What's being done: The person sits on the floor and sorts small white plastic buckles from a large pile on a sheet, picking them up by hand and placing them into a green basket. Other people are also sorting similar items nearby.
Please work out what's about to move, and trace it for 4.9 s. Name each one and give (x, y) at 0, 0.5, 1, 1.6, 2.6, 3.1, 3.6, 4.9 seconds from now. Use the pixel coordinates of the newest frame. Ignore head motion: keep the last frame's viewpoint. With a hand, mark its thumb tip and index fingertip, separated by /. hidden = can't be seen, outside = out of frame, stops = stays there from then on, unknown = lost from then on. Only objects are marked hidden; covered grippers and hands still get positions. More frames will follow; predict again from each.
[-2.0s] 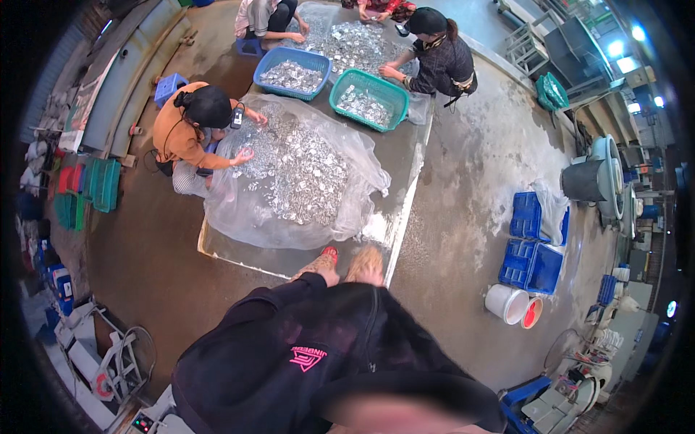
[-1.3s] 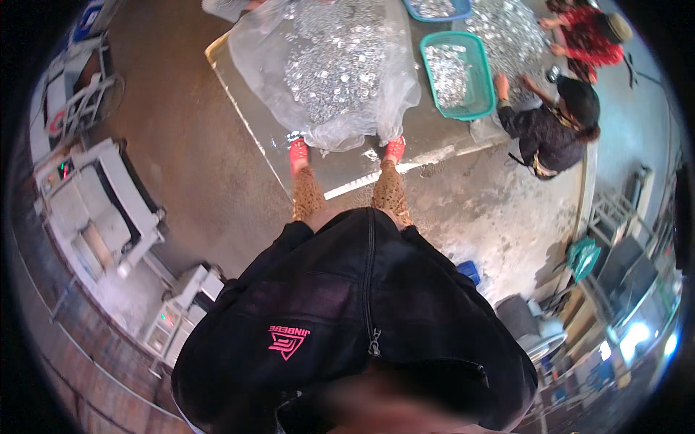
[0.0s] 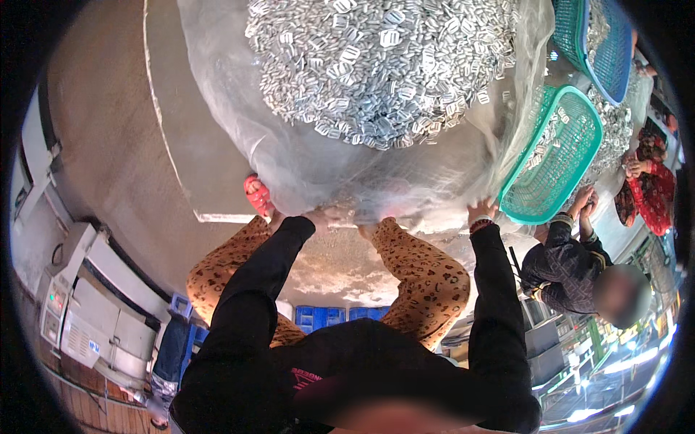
white mesh sheet: (364, 130) (368, 180) stops
handful of white buckles: hidden hidden (394, 87) (404, 91) (392, 91) (372, 88) hidden (375, 115)
handful of white buckles: hidden hidden (419, 113) (454, 106) (444, 132) (428, 137) (422, 135) (434, 129)
left hand: (335, 223)/(352, 214) (392, 142)/(404, 145) (386, 87)/(406, 79) (416, 90)/(428, 75) (402, 111)/(394, 96) (387, 100)/(388, 91) (387, 100)/(385, 85) (392, 114)/(406, 105)
right hand: (467, 212)/(470, 204) (486, 129)/(493, 118) (405, 122)/(430, 105) (445, 106)/(456, 96) (429, 126)/(436, 123) (432, 132)/(426, 123) (426, 133)/(420, 128) (424, 124)/(426, 129)

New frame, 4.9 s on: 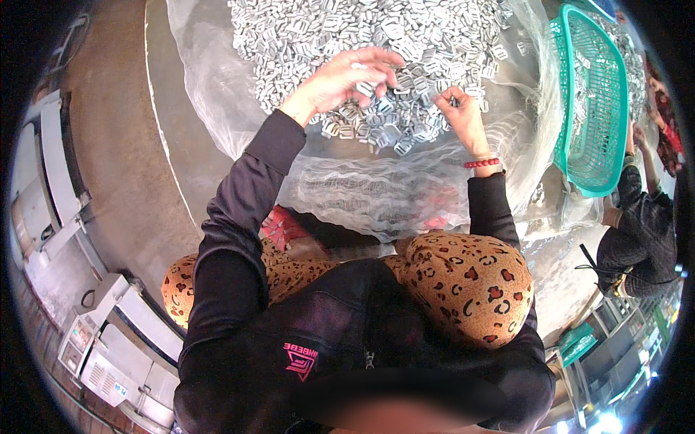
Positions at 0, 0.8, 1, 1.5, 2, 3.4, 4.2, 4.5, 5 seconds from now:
handful of white buckles: (367, 85) (455, 109) (557, 106) hidden hidden hidden hidden hidden hidden
handful of white buckles: hidden hidden hidden hidden (366, 67) hidden hidden (357, 91) (347, 85)
handful of white buckles: hidden hidden hidden hidden (430, 107) (450, 113) (408, 118) (442, 120) (417, 120)
left hand: (386, 74)/(400, 63) (455, 113)/(469, 97) (502, 95)/(524, 77) (384, 118)/(401, 116) (390, 92)/(397, 75) (377, 108)/(378, 97) (370, 123)/(369, 113) (362, 103)/(380, 93) (362, 101)/(355, 92)
right hand: (437, 99)/(443, 106) (469, 93)/(431, 80) (595, 120)/(569, 74) (442, 121)/(451, 86) (422, 114)/(432, 87) (467, 105)/(447, 92) (399, 122)/(406, 109) (438, 120)/(430, 108) (405, 117)/(406, 119)

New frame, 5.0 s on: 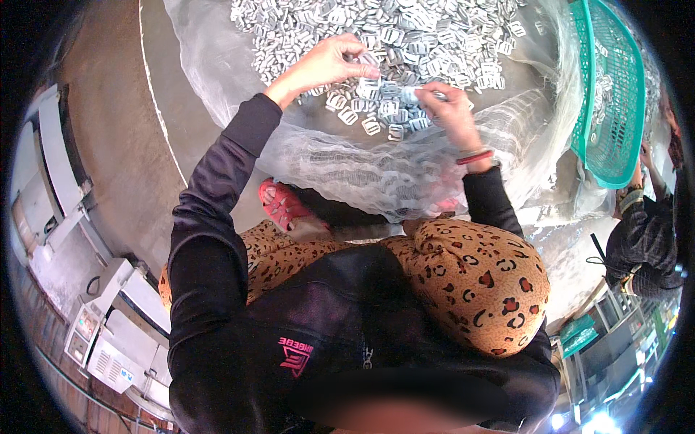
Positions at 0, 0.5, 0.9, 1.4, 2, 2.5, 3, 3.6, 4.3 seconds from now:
handful of white buckles: (432, 98) (473, 100) (619, 112) hidden hidden hidden hidden hidden hidden
handful of white buckles: hidden hidden hidden (375, 54) (395, 102) (411, 85) (426, 69) (431, 61) hidden
handful of white buckles: hidden hidden hidden hidden (452, 101) (487, 112) (518, 123) (497, 90) (518, 108)
left hand: (374, 75)/(366, 66) (478, 116)/(494, 104) (372, 118)/(400, 113) (384, 71)/(382, 52) (408, 126)/(417, 115) (423, 68)/(425, 57) (414, 91)/(418, 84) (437, 47)/(431, 56) (451, 80)/(456, 72)
right hand: (420, 94)/(420, 96) (483, 74)/(452, 62) (632, 152)/(619, 112) (395, 126)/(393, 109) (465, 89)/(460, 90) (458, 102)/(465, 94) (519, 110)/(522, 110) (493, 89)/(491, 83) (517, 108)/(515, 75)

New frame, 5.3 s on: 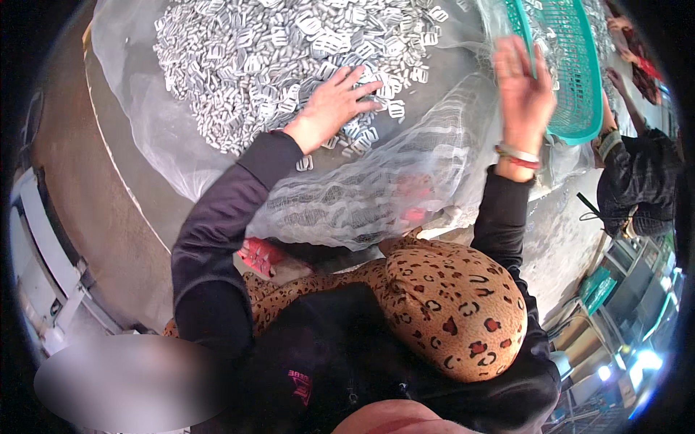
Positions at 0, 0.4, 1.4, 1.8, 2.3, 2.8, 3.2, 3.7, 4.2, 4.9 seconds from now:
handful of white buckles: hidden (298, 76) hidden hidden (303, 116) (312, 102) hidden hidden hidden hidden
handful of white buckles: hidden (374, 102) (388, 109) (394, 119) (382, 113) (378, 113) (374, 113) (369, 113) (571, 78) hidden
left hand: (352, 104)/(376, 95) (308, 80)/(306, 49) (328, 95)/(321, 86) (345, 111)/(339, 94) (304, 99)/(316, 97) (334, 109)/(320, 103) (324, 134)/(328, 122) (336, 87)/(343, 74) (367, 141)/(381, 135) (313, 138)/(318, 130)
right hand: (540, 64)/(521, 42) (365, 116)/(369, 81) (384, 108)/(388, 109) (383, 105)/(373, 91) (365, 109)/(368, 113) (366, 122)/(379, 105) (372, 122)/(376, 107) (391, 89)/(360, 84) (591, 100)/(572, 58) (364, 140)/(360, 114)

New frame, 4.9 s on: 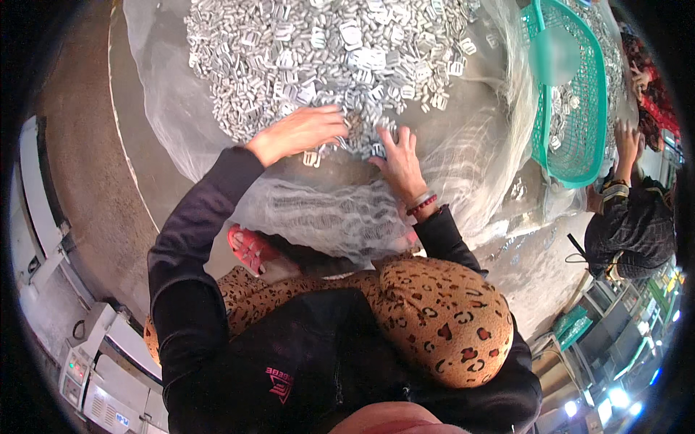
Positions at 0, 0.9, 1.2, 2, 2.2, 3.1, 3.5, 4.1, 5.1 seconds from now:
handful of white buckles: hidden (339, 121) (365, 123) (363, 64) (355, 40) hidden hidden hidden hidden
handful of white buckles: hidden hidden (382, 106) (418, 114) (409, 118) (578, 100) hidden hidden hidden
handful of white buckles: hidden hidden hidden hidden hidden hidden hidden (344, 77) (430, 101)
handful of white buckles: hidden hidden hidden hidden hidden hidden hidden (401, 109) (422, 122)
left hand: (332, 142)/(340, 134) (345, 126)/(336, 115) (367, 118)/(375, 115) (372, 63)/(381, 52) (366, 64)/(374, 48) (357, 127)/(379, 80) (329, 119)/(345, 103) (341, 65)/(356, 66) (427, 103)/(440, 90)
right hand: (379, 153)/(381, 127) (379, 136)/(367, 111) (390, 104)/(382, 91) (419, 104)/(421, 86) (411, 127)/(405, 88) (591, 126)/(568, 85) (380, 105)/(394, 52) (429, 87)/(406, 90) (455, 91)/(420, 73)

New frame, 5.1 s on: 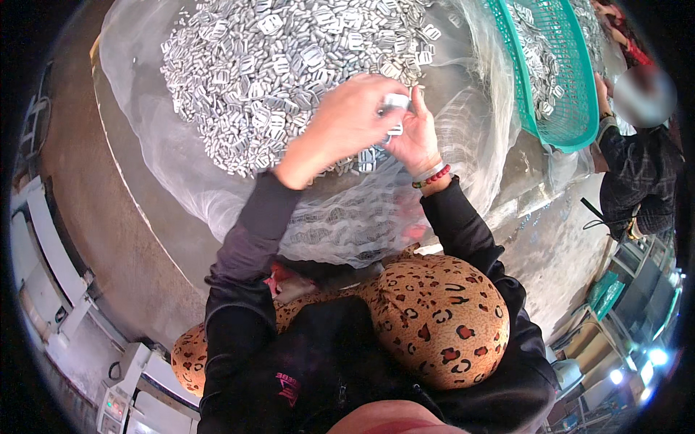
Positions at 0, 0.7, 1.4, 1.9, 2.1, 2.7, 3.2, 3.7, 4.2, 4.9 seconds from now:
handful of white buckles: hidden hidden (293, 102) (341, 111) (358, 115) (404, 128) (547, 42) hidden hidden hidden
handful of white buckles: hidden hidden (397, 124) (416, 140) (395, 147) hidden hidden hidden hidden hidden
handful of white buckles: hidden hidden hidden hidden hidden hidden hidden hidden (319, 104) (294, 98)
left hand: (392, 109)/(402, 92) (345, 131)/(368, 124) (272, 75)/(298, 86) (357, 150)/(364, 140) (365, 98)/(360, 91) (414, 120)/(419, 101) (337, 170)/(356, 154) (326, 114)/(338, 93) (336, 128)/(341, 118) (283, 70)/(306, 80)
right hand: (423, 87)/(384, 78) (412, 90)/(434, 54) (382, 127)/(379, 113) (407, 138)/(406, 123) (389, 149)/(392, 135) (392, 115)/(371, 103) (555, 71)/(518, 44) (338, 178)/(358, 126) (387, 106)/(384, 82) (375, 124)/(384, 103)

